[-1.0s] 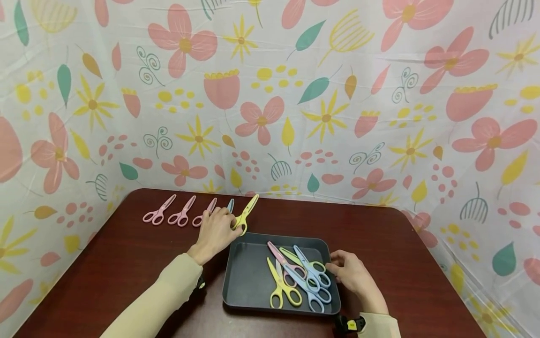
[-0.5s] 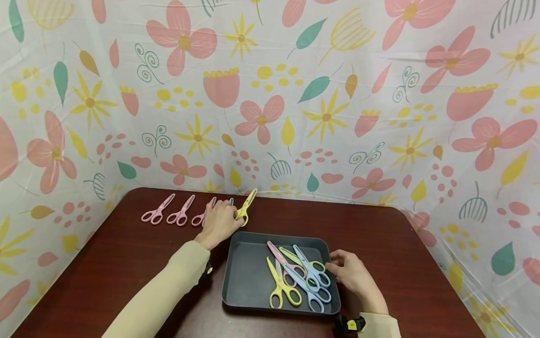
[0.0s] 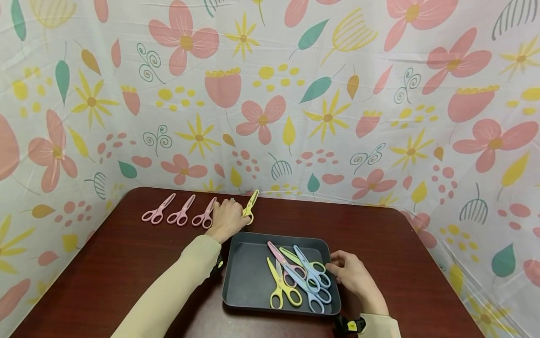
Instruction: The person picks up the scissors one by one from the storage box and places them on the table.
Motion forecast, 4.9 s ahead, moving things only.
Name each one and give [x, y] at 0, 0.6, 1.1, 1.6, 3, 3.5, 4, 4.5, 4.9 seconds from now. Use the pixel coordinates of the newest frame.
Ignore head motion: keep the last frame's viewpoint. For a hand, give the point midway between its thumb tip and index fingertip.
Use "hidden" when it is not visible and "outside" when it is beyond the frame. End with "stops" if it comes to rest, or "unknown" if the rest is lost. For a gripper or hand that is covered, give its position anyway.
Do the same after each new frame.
left hand: [252, 220] [253, 221] [255, 222] [258, 221] [260, 219] [260, 223] [257, 227] [251, 234] [249, 237]

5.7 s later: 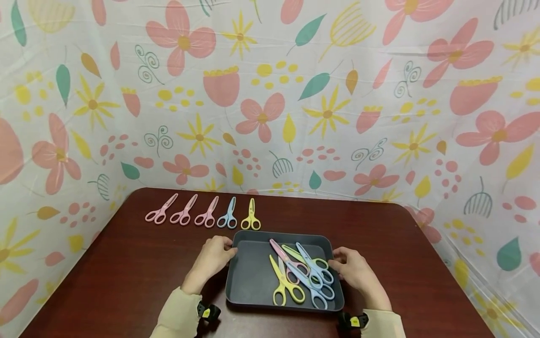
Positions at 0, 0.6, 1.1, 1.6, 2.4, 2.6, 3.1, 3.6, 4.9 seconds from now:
light blue scissors: [311, 264] [311, 264] [311, 264] [311, 264] [311, 264] [311, 264] [309, 263] [306, 262] [300, 240]
right hand: [338, 259] [341, 256] [345, 253] [340, 255] [327, 276] [328, 278] [327, 280] [325, 278] [315, 251]

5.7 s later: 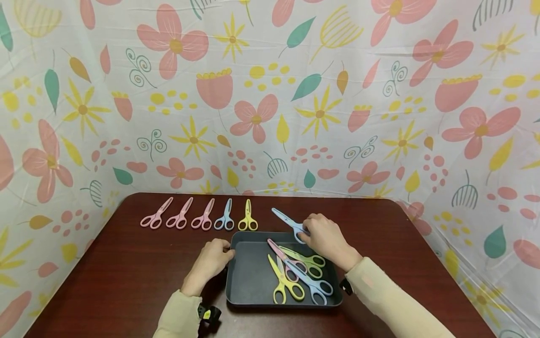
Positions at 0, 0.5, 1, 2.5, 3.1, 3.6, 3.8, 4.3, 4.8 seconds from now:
light blue scissors: [294, 225] [290, 214] [283, 210] [269, 205] [270, 211] stops
right hand: [310, 235] [305, 225] [297, 219] [279, 210] [279, 219] stops

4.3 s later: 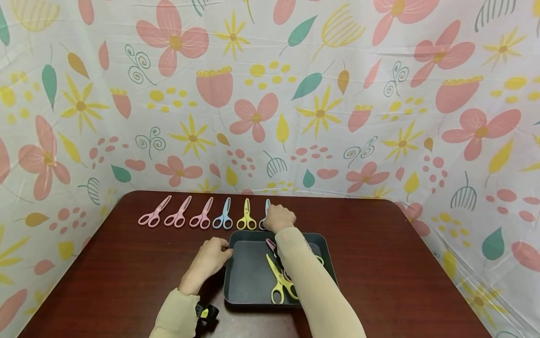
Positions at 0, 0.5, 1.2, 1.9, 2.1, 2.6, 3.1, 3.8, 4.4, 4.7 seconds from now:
right hand: [276, 222] [277, 220] [279, 213] [291, 219] [295, 224] [301, 238] [309, 251] [321, 281] [324, 291] [326, 295]

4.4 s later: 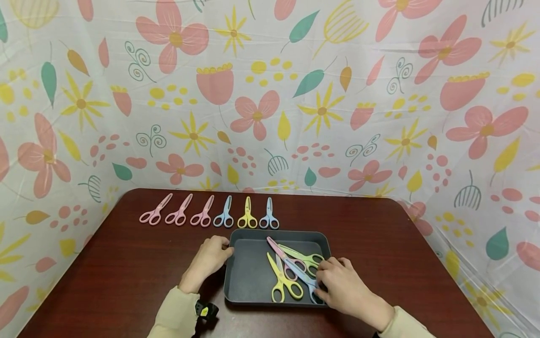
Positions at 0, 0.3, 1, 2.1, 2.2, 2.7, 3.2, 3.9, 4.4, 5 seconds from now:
light blue scissors: [307, 281] [306, 281] [301, 282] [302, 241] [301, 238] [297, 225] [296, 221] [297, 201] [295, 200] [292, 207]
right hand: [325, 291] [327, 294] [327, 288] [324, 249] [323, 247] [316, 234] [316, 229] [315, 212] [311, 212] [305, 216]

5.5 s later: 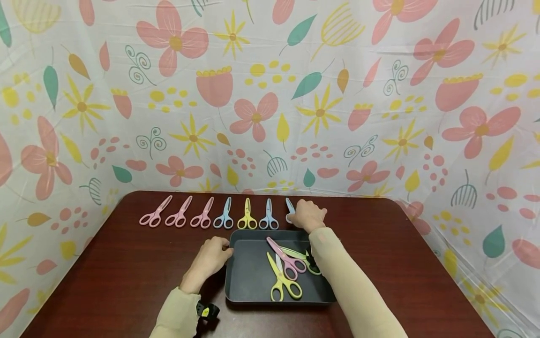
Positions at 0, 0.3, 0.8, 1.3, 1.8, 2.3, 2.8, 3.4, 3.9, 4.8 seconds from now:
right hand: [302, 217] [300, 218] [298, 221] [299, 223] [298, 223] [301, 213] [300, 214] [299, 232] [304, 252] [297, 291]

